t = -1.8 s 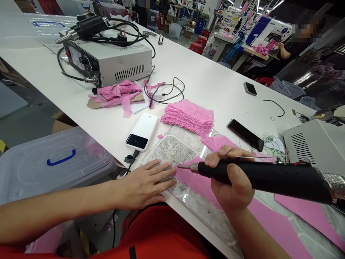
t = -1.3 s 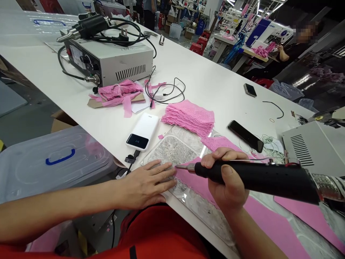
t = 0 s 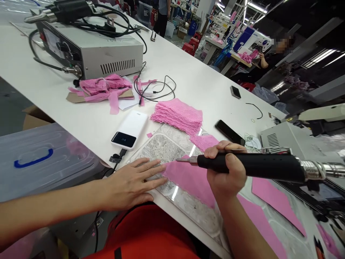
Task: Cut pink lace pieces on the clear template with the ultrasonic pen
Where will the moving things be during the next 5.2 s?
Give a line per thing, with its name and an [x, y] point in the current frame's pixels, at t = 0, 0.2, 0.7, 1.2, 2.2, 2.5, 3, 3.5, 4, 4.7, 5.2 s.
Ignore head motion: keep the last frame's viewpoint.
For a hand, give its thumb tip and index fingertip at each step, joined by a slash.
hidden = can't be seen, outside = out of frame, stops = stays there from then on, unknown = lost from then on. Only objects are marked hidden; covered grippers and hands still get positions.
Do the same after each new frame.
black ultrasonic pen: [253, 165] [265, 167] [255, 164] [286, 174] [309, 184] [304, 184] [342, 206] [342, 218] [342, 217] outside outside
left hand: [154, 197]/[168, 181] [154, 196]/[169, 181] [154, 196]/[169, 181] [153, 192]/[170, 180] [153, 188]/[170, 180] [154, 190]/[170, 179] [157, 193]/[176, 184] [180, 219]/[200, 213] [181, 219]/[202, 212] [192, 230]/[210, 219] [215, 242]/[233, 229]
right hand: [227, 155]/[228, 152] [237, 154]/[237, 151] [227, 153]/[229, 151] [254, 159]/[256, 157] [272, 167]/[273, 165] [269, 167]/[270, 166] [297, 185]/[297, 182] [300, 196]/[300, 192] [299, 196]/[299, 194] [310, 217]/[306, 209] [344, 221]/[344, 215]

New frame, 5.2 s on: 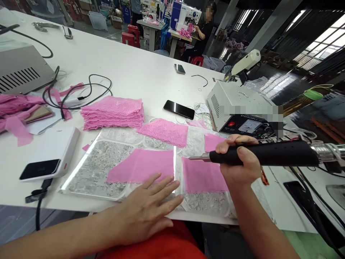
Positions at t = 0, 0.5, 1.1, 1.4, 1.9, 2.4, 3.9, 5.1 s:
black ultrasonic pen: [264, 154] [251, 150] [251, 150] [250, 149] [251, 148] [308, 167] outside outside
left hand: [170, 219]/[183, 198] [194, 199]/[194, 176] [193, 198]/[195, 175] [193, 199]/[195, 175] [193, 196]/[195, 175] [187, 190]/[196, 172] stops
right hand: [235, 150]/[235, 145] [228, 145]/[229, 141] [227, 146]/[227, 141] [226, 146]/[227, 140] [230, 142]/[230, 140] [280, 157]/[279, 154] [317, 181]/[314, 176] [317, 189]/[316, 184]

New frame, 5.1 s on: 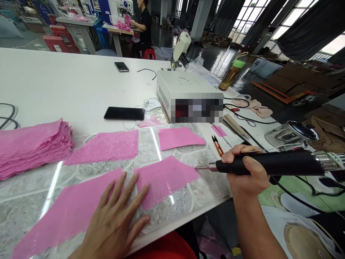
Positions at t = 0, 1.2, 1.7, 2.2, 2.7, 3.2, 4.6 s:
black ultrasonic pen: [268, 164] [242, 154] [235, 151] [211, 151] [208, 150] [195, 154] [172, 168]
left hand: [145, 213]/[149, 186] [145, 211]/[149, 187] [146, 212]/[149, 187] [151, 218]/[147, 187] [150, 216]/[147, 188] [151, 219]/[146, 188] [147, 241]/[148, 221]
right hand: [244, 159]/[242, 154] [218, 151]/[218, 145] [211, 150]/[212, 147] [190, 148]/[191, 143] [186, 147]/[188, 145] [174, 152]/[175, 147] [155, 169]/[153, 163]

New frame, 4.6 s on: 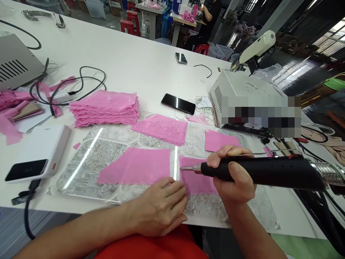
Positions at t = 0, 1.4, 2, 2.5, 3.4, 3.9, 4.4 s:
black ultrasonic pen: [261, 171] [265, 182] [260, 179] [254, 176] [317, 193] [300, 202] [284, 210]
layered pink lace piece: [204, 178] [204, 178] [204, 178] [204, 178] [204, 178] [199, 162] [158, 168]
left hand: [190, 217]/[189, 201] [192, 224]/[193, 212] [190, 229]/[192, 213] [187, 227]/[193, 214] [204, 223]/[201, 215] [234, 188]/[235, 190] [142, 149]/[139, 151]
right hand: [230, 163]/[231, 157] [246, 180]/[240, 167] [243, 180]/[239, 173] [245, 182]/[242, 174] [319, 189]/[316, 181] unknown

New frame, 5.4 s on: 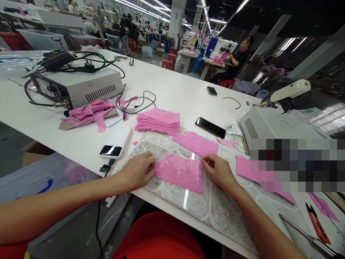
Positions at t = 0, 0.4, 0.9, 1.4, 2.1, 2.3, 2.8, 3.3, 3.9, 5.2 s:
layered pink lace piece: [180, 171] [178, 172] [175, 102] hidden hidden hidden hidden hidden hidden hidden
layered pink lace piece: [180, 172] [179, 170] [176, 102] [160, 114] stops
sheer pink lace piece: [198, 144] [198, 144] [198, 144] [192, 142] [193, 142] [191, 141] [176, 161] [172, 169] stops
sheer pink lace piece: hidden hidden hidden hidden hidden hidden [198, 143] [193, 141] [193, 141] [189, 139]
left hand: [150, 169]/[151, 172] [152, 169]/[152, 173] [151, 95]/[152, 99] [163, 132]/[164, 136] [178, 133]/[178, 138] [180, 131]/[182, 135] [150, 152]/[150, 158] [177, 142]/[177, 140] [173, 137]/[171, 142] [176, 135]/[174, 139]
right hand: [204, 162]/[203, 164] [200, 186]/[198, 188] [196, 100]/[196, 104] [196, 142]/[196, 143] [202, 149]/[203, 150] [196, 149]/[199, 145] [198, 178]/[190, 175] [197, 149]/[195, 150] [195, 150]/[193, 151] [188, 141]/[186, 142]

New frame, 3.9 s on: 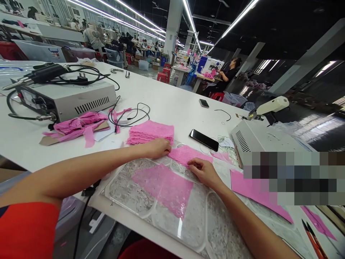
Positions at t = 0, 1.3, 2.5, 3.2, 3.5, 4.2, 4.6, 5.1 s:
sheer pink lace piece: [188, 156] [184, 155] [230, 152] [239, 219] stops
plain pink fabric piece: [258, 193] [258, 193] [258, 193] [258, 193] [258, 193] [257, 188] [254, 187] [252, 186]
left hand: [167, 152]/[165, 157] [170, 149]/[168, 154] [211, 162]/[206, 158] [238, 185]/[236, 186] [242, 187]/[239, 181] [244, 184]/[239, 179] [246, 181]/[242, 176] [251, 178]/[249, 183]
right hand: [190, 166]/[187, 166] [182, 157]/[181, 157] [250, 152]/[249, 156] [257, 210]/[254, 214] [252, 215]/[249, 218] [257, 194]/[254, 188] [257, 188]/[250, 187] [262, 191]/[254, 186]

